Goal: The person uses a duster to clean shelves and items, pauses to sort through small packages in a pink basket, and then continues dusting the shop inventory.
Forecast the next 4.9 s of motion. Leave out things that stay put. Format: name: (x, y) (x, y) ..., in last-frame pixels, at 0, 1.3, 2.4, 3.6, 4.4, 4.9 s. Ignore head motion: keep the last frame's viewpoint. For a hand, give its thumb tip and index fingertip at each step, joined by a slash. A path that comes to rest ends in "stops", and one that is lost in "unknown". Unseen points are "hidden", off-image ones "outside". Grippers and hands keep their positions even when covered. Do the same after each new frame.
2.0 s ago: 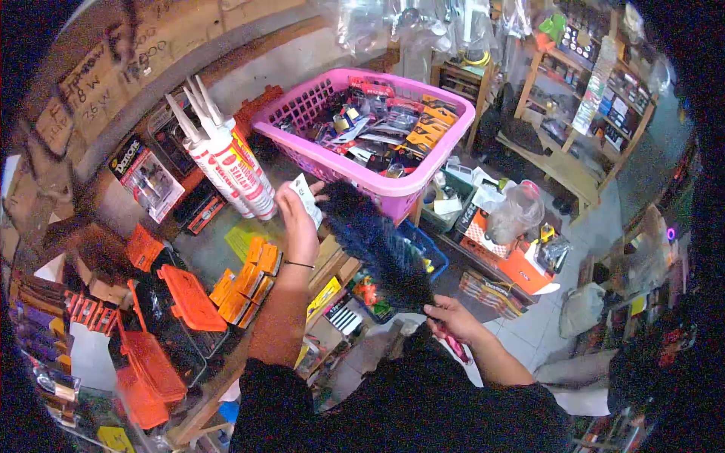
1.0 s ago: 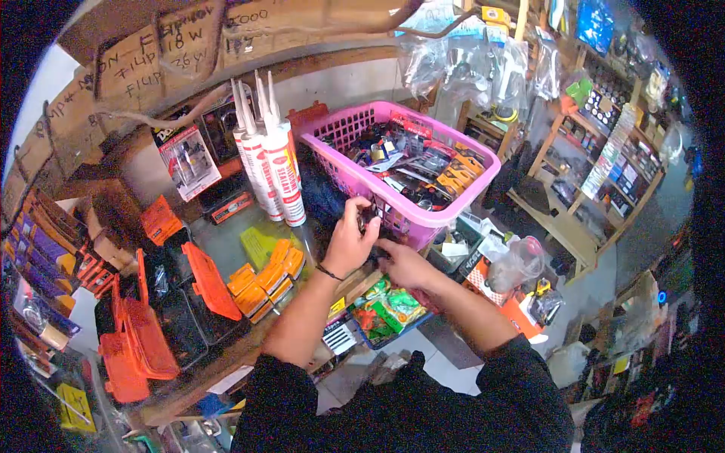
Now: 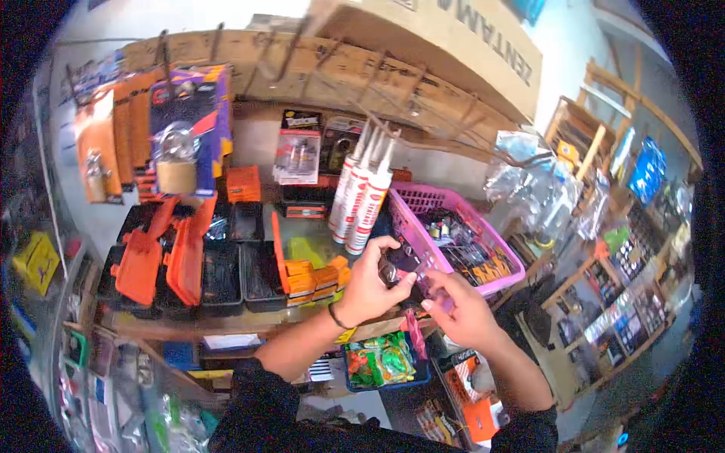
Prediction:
brass padlock on dark blue card: (401, 270) (271, 134) (275, 95) (259, 105) stops
left hand: (411, 274)/(394, 246) (291, 161)/(238, 87) (276, 347)/(253, 325) (377, 365)/(380, 359) (480, 285)/(480, 280) (471, 272)/(473, 266)
right hand: (425, 309)/(429, 273) (336, 229)/(297, 135) (263, 156)/(232, 114) (333, 252)/(298, 217) (489, 260)/(485, 256) (490, 262)/(489, 257)

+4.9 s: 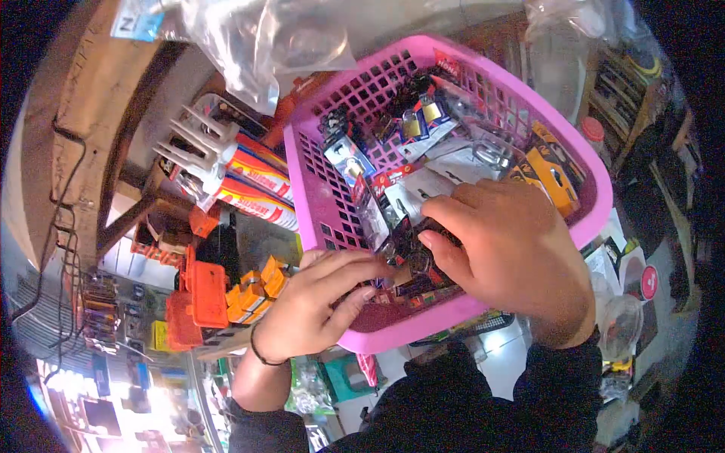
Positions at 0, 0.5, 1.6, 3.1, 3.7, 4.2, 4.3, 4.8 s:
black feather duster with pink handle: (365, 362) (365, 362) (365, 362) (365, 362) (365, 362) (279, 284) (293, 290) (340, 353)
brass padlock on dark blue card: (408, 263) (407, 251) (405, 254) (221, 383) (309, 394) (309, 374) (299, 375) (293, 361)
left hand: (369, 292)/(384, 269) (388, 255)/(409, 212) (373, 249)/(388, 233) (204, 378)/(196, 374) (298, 382)/(309, 378) (298, 354)/(314, 359) (287, 351)/(305, 362) (254, 320)/(287, 316)
right hand: (446, 239)/(448, 219) (465, 264)/(460, 242) (457, 241)/(458, 224) (471, 205)/(489, 192) (445, 352)/(463, 349) (341, 327)/(345, 332) (353, 341)/(354, 349) (391, 432)/(405, 438)

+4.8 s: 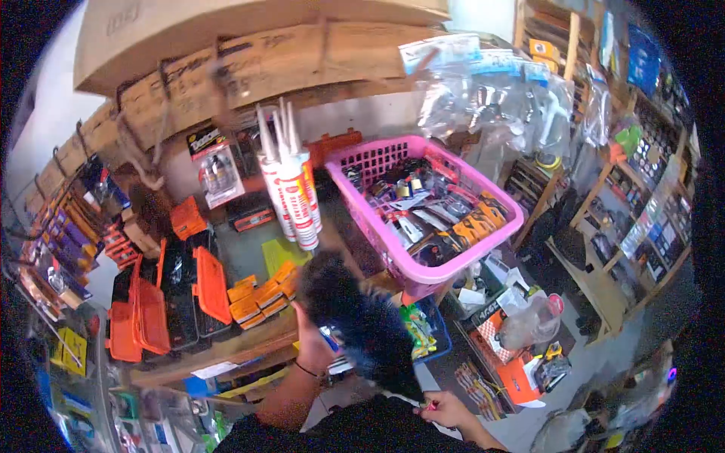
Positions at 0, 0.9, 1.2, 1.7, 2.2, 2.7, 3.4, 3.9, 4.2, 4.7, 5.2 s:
black feather duster with pink handle: (368, 334) (368, 319) (368, 322) (372, 326) (362, 332) (371, 318) (357, 338) (368, 323) (356, 338) (384, 314) (386, 314)
brass padlock on dark blue card: (333, 342) hidden hidden hidden (335, 276) (337, 278) (339, 280) (341, 281) (343, 281) (333, 299) (332, 297)
left hand: (294, 301)/(334, 294) (301, 262)/(342, 250) (293, 265)/(335, 253) (292, 266)/(335, 254) (290, 267)/(336, 254) (291, 268)/(334, 253) (293, 268)/(339, 255) (296, 266)/(342, 253) (297, 268)/(344, 255) (301, 267)/(354, 259) (298, 269)/(349, 259)
right hand: (416, 411)/(430, 411) (416, 372)/(417, 378) (426, 367)/(430, 380) (425, 373)/(428, 385) (423, 374)/(426, 387) (423, 371)/(424, 384) (419, 376)/(413, 389) (418, 375)/(419, 388) (416, 381)/(420, 395) (425, 376)/(432, 392) (425, 378)/(426, 391)

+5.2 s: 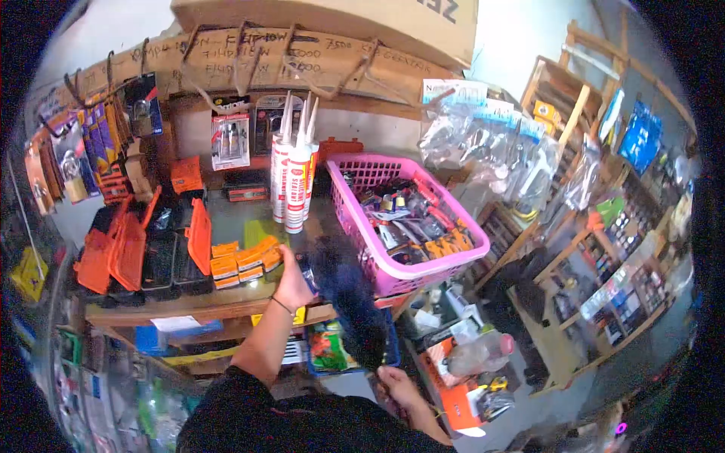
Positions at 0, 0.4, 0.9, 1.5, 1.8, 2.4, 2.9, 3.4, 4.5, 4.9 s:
black feather duster with pink handle: (351, 306) (321, 329) (319, 326) (355, 318) (345, 322) (339, 328) (344, 326) (347, 323) (367, 312) (363, 314)
left hand: (284, 242)/(331, 245) (277, 247)/(328, 248) (283, 242)/(331, 247) (277, 245)/(325, 250) (275, 245)/(323, 258) (278, 245)/(324, 256) (278, 244)/(324, 255) stops
right hand: (376, 373)/(375, 386) (362, 384)/(363, 399) (359, 381)/(358, 397) (361, 384)/(360, 395) (372, 384)/(370, 389) (371, 383)/(371, 392) (373, 380)/(373, 393) (373, 381)/(373, 391) (377, 381)/(377, 389) (380, 379)/(380, 385)

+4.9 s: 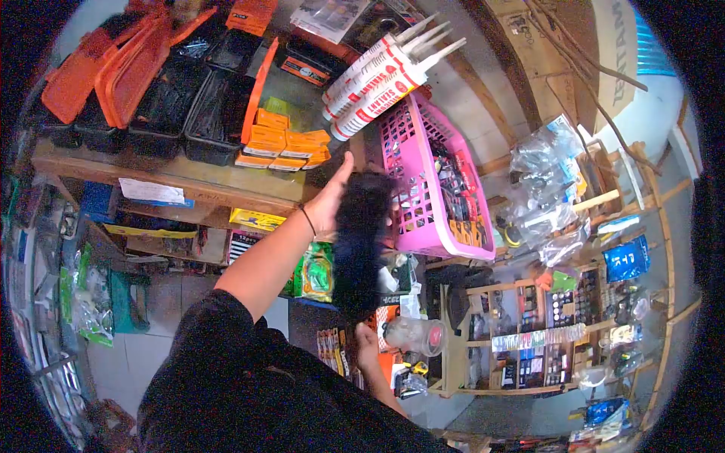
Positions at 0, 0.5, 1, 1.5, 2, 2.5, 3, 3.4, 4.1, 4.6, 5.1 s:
black feather duster with pink handle: (360, 255) (366, 253) (367, 254) (358, 254) (332, 243) (326, 249) (331, 238) (359, 228) (331, 242) (332, 245) (328, 253)
brass padlock on dark blue card: (350, 206) (349, 205) (349, 207) (351, 202) (363, 204) (376, 205) (374, 190) (350, 191) (372, 203) stops
left hand: (348, 152)/(392, 187) (350, 151)/(395, 189) (347, 152)/(388, 189) (349, 153)/(390, 189) (343, 149)/(391, 183) (354, 154)/(398, 187) (344, 145)/(394, 174) (339, 148)/(383, 169) (352, 157)/(398, 187) (342, 152)/(391, 180) (354, 155)/(394, 184)
right hand: (352, 329)/(347, 333) (353, 329)/(345, 332) (354, 327)/(347, 339) (351, 325)/(344, 336) (350, 318)/(346, 332) (350, 317)/(347, 333) (357, 305)/(354, 321) (353, 306)/(350, 320) (353, 311)/(348, 327) (356, 314)/(354, 332) (351, 319)/(349, 336)

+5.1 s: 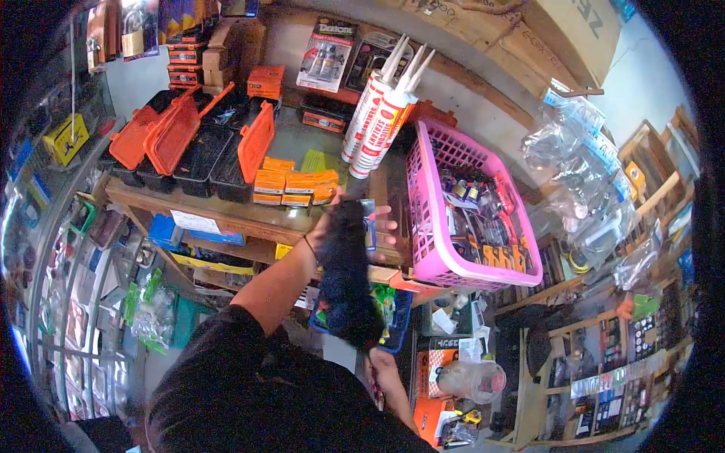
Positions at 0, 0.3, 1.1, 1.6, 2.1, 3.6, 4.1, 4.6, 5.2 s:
black feather duster with pink handle: (349, 283) (371, 273) (388, 276) (383, 272) (366, 274) (357, 282) (377, 273) (380, 282) (351, 284)
left hand: (345, 185)/(391, 208) (342, 185)/(385, 209) (345, 184)/(386, 205) (345, 183)/(391, 205) (349, 184)/(393, 207) (355, 183)/(396, 213) (372, 191)/(400, 207) (359, 186)/(397, 213) (365, 190)/(397, 213)

